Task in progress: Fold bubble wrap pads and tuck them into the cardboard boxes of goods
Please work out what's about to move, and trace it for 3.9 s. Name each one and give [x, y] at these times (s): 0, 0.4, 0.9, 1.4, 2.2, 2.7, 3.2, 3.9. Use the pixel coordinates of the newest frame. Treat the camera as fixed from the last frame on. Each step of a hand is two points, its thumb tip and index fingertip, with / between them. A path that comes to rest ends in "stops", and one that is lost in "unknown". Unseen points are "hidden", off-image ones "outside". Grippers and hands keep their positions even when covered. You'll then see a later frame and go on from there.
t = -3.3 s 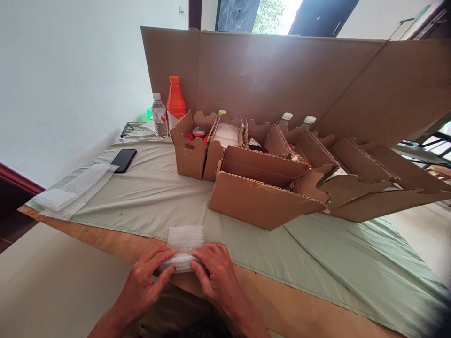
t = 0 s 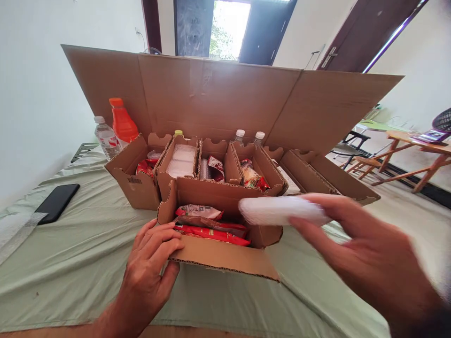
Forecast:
rolled bubble wrap bundle: [282, 210] [234, 217] stops
cardboard box of red snack packets: [218, 230] [216, 229] [212, 222] [211, 225] [213, 247] [210, 252] [193, 254] [41, 253]
left hand: [168, 251]/[184, 248] [167, 253]/[185, 246] [164, 257]/[171, 238] [185, 242]/[180, 216] [169, 286]/[161, 244] [166, 286]/[162, 254] [147, 302]/[144, 268] outside/[17, 325]
right hand: [295, 216]/[295, 201] [245, 214]/[243, 218] [241, 214]/[238, 215] [245, 262]/[255, 218] [270, 301]/[287, 254] [250, 298]/[252, 276] [229, 303]/[231, 278] [99, 234]/[95, 205]

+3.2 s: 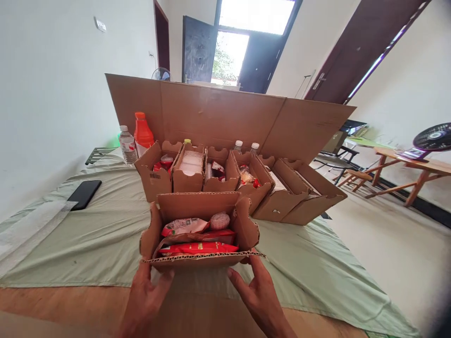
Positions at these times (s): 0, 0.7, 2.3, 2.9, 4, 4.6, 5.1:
cardboard box of red snack packets: [201, 235] [85, 228] [95, 192] [131, 170] stops
left hand: [169, 263]/[162, 244] [105, 290]/[71, 276] [109, 202]/[47, 196] [141, 186]/[116, 166] [138, 174]/[142, 175] [135, 303]/[141, 277] [122, 303]/[135, 288]
right hand: [230, 266]/[231, 251] [127, 216]/[124, 193] [145, 231]/[138, 226] [145, 230]/[138, 228] [145, 229]/[139, 227] [145, 224]/[138, 224] [141, 229]/[135, 227]

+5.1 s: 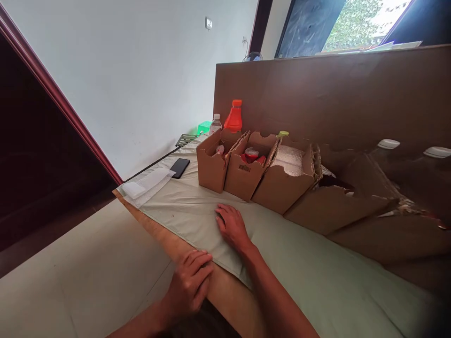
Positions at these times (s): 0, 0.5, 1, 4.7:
flat bubble wrap sheet: [144, 182] [144, 182] [144, 182] [120, 170]
left hand: [205, 274]/[216, 269] [203, 272]/[212, 270] [201, 274]/[210, 272] [139, 184]/[137, 186]
right hand: [219, 216]/[213, 211] [214, 235]/[212, 222] [215, 248]/[212, 234] [216, 232]/[212, 223]

